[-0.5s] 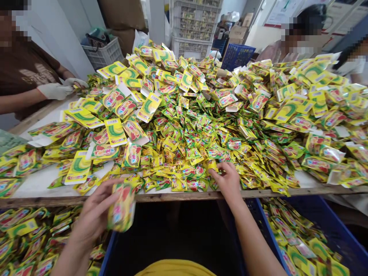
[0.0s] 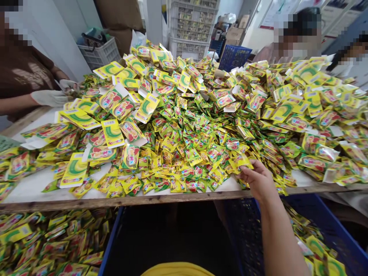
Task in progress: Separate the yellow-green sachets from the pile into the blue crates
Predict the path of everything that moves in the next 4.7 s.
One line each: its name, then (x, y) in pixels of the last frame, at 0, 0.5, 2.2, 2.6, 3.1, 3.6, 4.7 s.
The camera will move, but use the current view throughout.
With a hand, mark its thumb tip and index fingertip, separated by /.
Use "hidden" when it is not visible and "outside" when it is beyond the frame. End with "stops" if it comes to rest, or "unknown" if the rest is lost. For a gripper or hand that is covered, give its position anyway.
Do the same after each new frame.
yellow watermelon-print carton: hidden hidden (160, 172) (165, 181) (158, 178) (159, 177) (150, 186)
yellow watermelon-print carton: hidden hidden hidden (182, 194) hidden hidden (175, 206)
small bunch of yellow-green sachets: (242, 163) (216, 155) (174, 156) (173, 163) hidden hidden hidden
right hand: (241, 166)/(245, 163) (214, 153)/(217, 153) (172, 160)/(173, 153) (169, 167)/(166, 165) unknown

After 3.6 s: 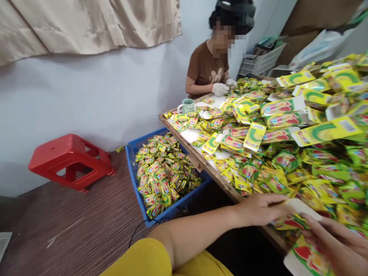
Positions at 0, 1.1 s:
yellow watermelon-print carton: (294, 215) (279, 211)
left hand: (297, 213)/(295, 207) (292, 202)/(291, 200)

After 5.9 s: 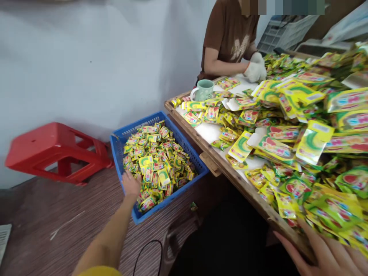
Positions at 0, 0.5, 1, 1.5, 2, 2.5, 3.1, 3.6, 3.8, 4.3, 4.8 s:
blue plastic crate of packets: (156, 163) (171, 169) (219, 190) stops

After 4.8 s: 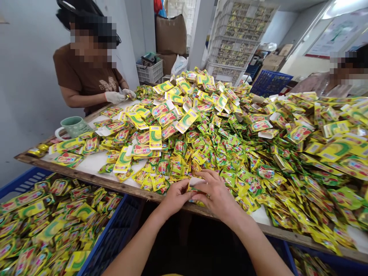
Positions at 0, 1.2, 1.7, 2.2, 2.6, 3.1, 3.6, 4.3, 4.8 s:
yellow watermelon-print carton: (155, 137) (155, 137) (155, 137) (155, 137) (152, 139) (193, 188) stops
small bunch of yellow-green sachets: hidden hidden hidden (205, 183) (204, 193) (202, 180) (196, 184) hidden hidden
left hand: (197, 192)/(198, 187) (190, 198)/(199, 191) unknown
right hand: (194, 192)/(194, 190) (209, 197)/(201, 189) (231, 181)/(224, 171) (201, 184)/(203, 178) (204, 194)/(205, 192) (205, 182)/(200, 178) (206, 191)/(199, 189) (197, 192)/(196, 195) (203, 186)/(202, 184)

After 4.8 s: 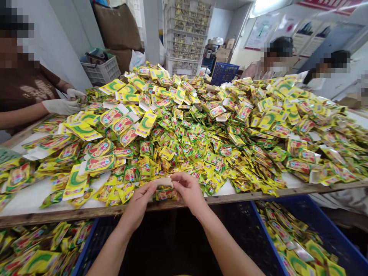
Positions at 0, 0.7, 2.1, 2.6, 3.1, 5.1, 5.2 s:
yellow watermelon-print carton: (98, 164) (98, 164) (98, 164) (98, 164) (98, 164) (155, 185) (157, 174)
small bunch of yellow-green sachets: hidden hidden hidden (186, 163) (213, 155) hidden (218, 166)
left hand: (157, 185)/(163, 182) (157, 180)/(157, 175) (159, 191)/(165, 184) unknown
right hand: (171, 180)/(170, 178) (163, 176)/(161, 177) (168, 189)/(163, 187) (184, 163)/(188, 162) (209, 156)/(213, 156) unknown

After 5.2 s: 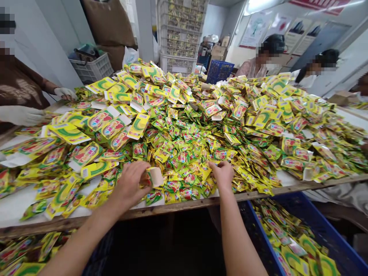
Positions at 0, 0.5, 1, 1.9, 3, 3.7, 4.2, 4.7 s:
yellow watermelon-print carton: (151, 177) (166, 183) (164, 180) (166, 186) (164, 185) (163, 185) (157, 189) (155, 189)
small bunch of yellow-green sachets: (213, 166) (216, 156) (191, 163) (170, 169) (169, 170) (168, 173) (162, 173) (159, 178)
left hand: (151, 184)/(154, 170) (174, 187)/(165, 176) (173, 185)/(162, 174) (172, 188)/(164, 174) (171, 187)/(163, 174) (170, 188)/(163, 173) (163, 180)/(163, 182) (166, 184)/(162, 182)
right hand: (210, 160)/(215, 163) (212, 158)/(217, 159) (188, 163)/(196, 162) (174, 170)/(169, 171) (168, 166)/(170, 167) (169, 172)/(167, 172) (166, 172)/(160, 174) (165, 176)/(160, 176)

